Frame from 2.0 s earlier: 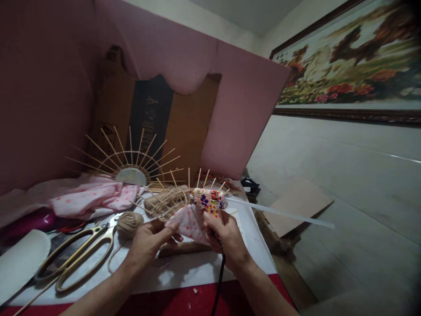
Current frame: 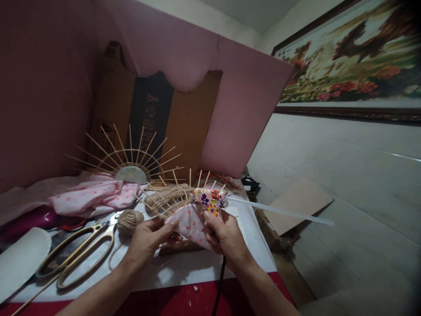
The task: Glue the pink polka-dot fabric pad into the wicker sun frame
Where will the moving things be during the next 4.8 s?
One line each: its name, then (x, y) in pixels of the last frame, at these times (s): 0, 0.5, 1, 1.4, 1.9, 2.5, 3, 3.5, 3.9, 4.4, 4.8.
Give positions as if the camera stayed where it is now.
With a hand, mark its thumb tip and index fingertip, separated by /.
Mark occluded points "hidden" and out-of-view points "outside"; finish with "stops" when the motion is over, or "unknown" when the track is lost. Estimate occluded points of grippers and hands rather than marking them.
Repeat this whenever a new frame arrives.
wicker sun frame with pink polka-dot pad: (184, 214) (184, 214) (184, 214) (184, 214) (184, 214) (182, 212) (176, 193) (169, 184) (178, 191) (188, 190) (209, 188)
floral-patterned hot glue gun: (210, 201) (211, 202) (210, 202) (210, 202) (211, 200) (212, 200) (242, 214) (241, 228) (238, 235) (239, 230) (239, 230)
left hand: (179, 221)/(179, 230) (179, 221)/(179, 230) (180, 222)/(179, 229) (180, 221)/(179, 230) (178, 220)/(178, 226) (177, 218)/(174, 222) (161, 205)/(159, 207) (154, 199)/(153, 197) (162, 208)/(159, 207) (167, 213)/(170, 215) (146, 192)/(145, 182)
right hand: (204, 210)/(206, 217) (204, 209)/(207, 217) (204, 211)/(207, 218) (204, 209)/(207, 218) (205, 209)/(203, 213) (209, 207)/(203, 214) (239, 220)/(235, 229) (237, 223)/(237, 231) (235, 229)/(249, 249) (196, 210)/(190, 211) (212, 202)/(213, 208)

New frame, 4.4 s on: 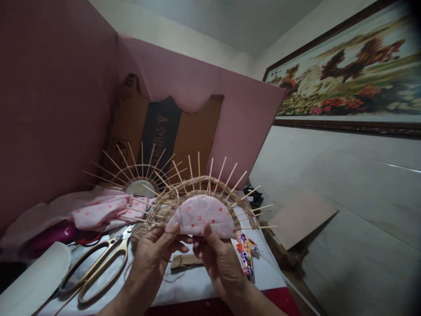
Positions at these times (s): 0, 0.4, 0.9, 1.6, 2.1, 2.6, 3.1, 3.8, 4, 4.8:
wicker sun frame with pink polka-dot pad: (201, 204) (219, 201) (215, 198) (209, 195) (208, 196) (207, 198) stops
left hand: (183, 225)/(185, 228) (170, 206)/(168, 198) (188, 193)/(192, 176) (178, 190)/(180, 175) (176, 190)/(182, 181) (176, 187)/(181, 181) (174, 186)/(179, 181) unknown
right hand: (209, 223)/(203, 223) (222, 215)/(223, 220) (218, 212)/(219, 221) (212, 207)/(213, 215) (208, 212)/(209, 217) (206, 214)/(205, 218) stops

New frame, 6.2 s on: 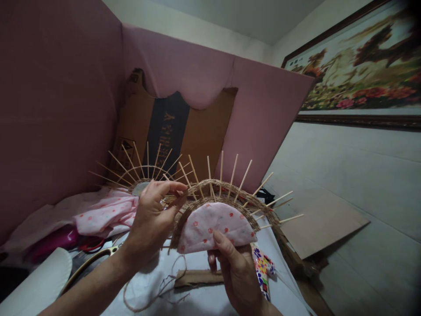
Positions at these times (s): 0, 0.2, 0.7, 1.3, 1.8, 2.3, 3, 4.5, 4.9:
left hand: (186, 195)/(187, 191) (183, 193)/(187, 192) (182, 193)/(186, 190) (183, 194)/(185, 189) (181, 194)/(182, 191) (180, 195)/(181, 193) (182, 192)/(179, 186) (184, 193)/(180, 179) (184, 190)/(179, 178)

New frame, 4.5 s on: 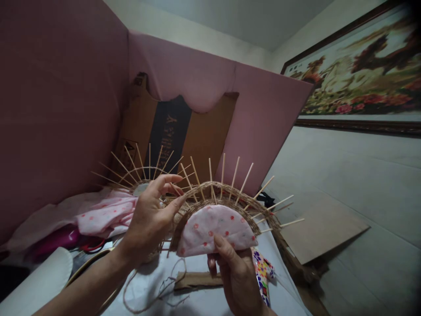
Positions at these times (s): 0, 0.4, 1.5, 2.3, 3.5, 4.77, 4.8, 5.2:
wicker sun frame with pink polka-dot pad: (215, 213) (215, 213) (212, 212) (198, 229) (198, 232) (200, 230) (200, 230) (196, 234)
left hand: (186, 194)/(182, 181) (186, 191)/(181, 179) (177, 186)/(175, 173) (183, 194)/(186, 193) (182, 193)/(184, 191) (183, 194)/(181, 199) (184, 196)/(184, 201) (196, 215)/(197, 219)
right hand: (216, 236)/(217, 239) (216, 235)/(216, 239) (217, 231)/(216, 237) (205, 245)/(204, 252) (206, 248)/(206, 258) (207, 248)/(207, 254) (206, 248)/(206, 255) (203, 250)/(199, 259)

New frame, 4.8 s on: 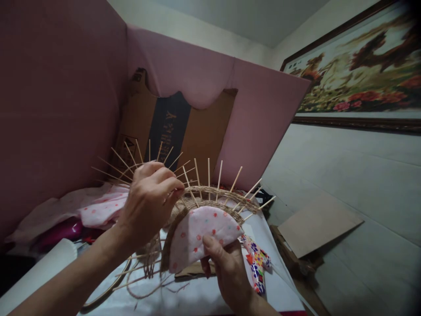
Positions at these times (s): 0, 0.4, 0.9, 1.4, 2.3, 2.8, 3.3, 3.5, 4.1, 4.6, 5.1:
wicker sun frame with pink polka-dot pad: (199, 220) (196, 224) (196, 224) (200, 222) (204, 229) (206, 226) (207, 227) (207, 229) (206, 228) (204, 228) (197, 226)
left hand: (184, 188)/(184, 193) (196, 206)/(196, 210) (192, 199)/(196, 202) (166, 172)/(167, 168) (169, 181)/(187, 180) (180, 186)/(192, 181) (178, 193)/(192, 183) (180, 193)/(194, 184) (185, 194)/(193, 186) (184, 195)/(192, 187) (183, 195)/(189, 188)
right hand: (205, 237)/(205, 243) (202, 238)/(199, 248) (204, 236)/(201, 248) (207, 234)/(206, 247) (219, 230)/(217, 244) (220, 225)/(220, 237) (220, 229)/(218, 240) (221, 232)/(219, 242) (219, 231)/(220, 244) (218, 229)/(218, 240) (227, 215)/(224, 227)

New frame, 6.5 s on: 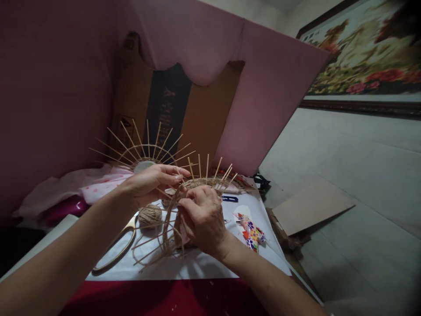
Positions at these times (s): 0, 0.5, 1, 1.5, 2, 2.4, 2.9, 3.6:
wicker sun frame with pink polka-dot pad: (188, 211) (188, 208) (189, 200) (192, 196) (191, 194) (191, 191) (188, 183) (184, 181)
floral-patterned hot glue gun: (251, 233) (251, 233) (251, 233) (252, 230) (253, 231) (264, 228) (259, 209) (268, 183)
left hand: (185, 179)/(190, 174) (184, 177)/(188, 173) (180, 174)/(184, 169) (180, 172)/(184, 165) (177, 168)/(182, 161) (173, 165)/(179, 158) (166, 164)/(175, 152) (162, 158)/(168, 150)
right hand: (182, 207)/(181, 206) (185, 208)/(181, 204) (267, 222)/(263, 216) (249, 241)/(252, 238) (251, 241)/(257, 239) (253, 243)/(254, 231) (252, 228)/(245, 216) (273, 195)/(271, 197)

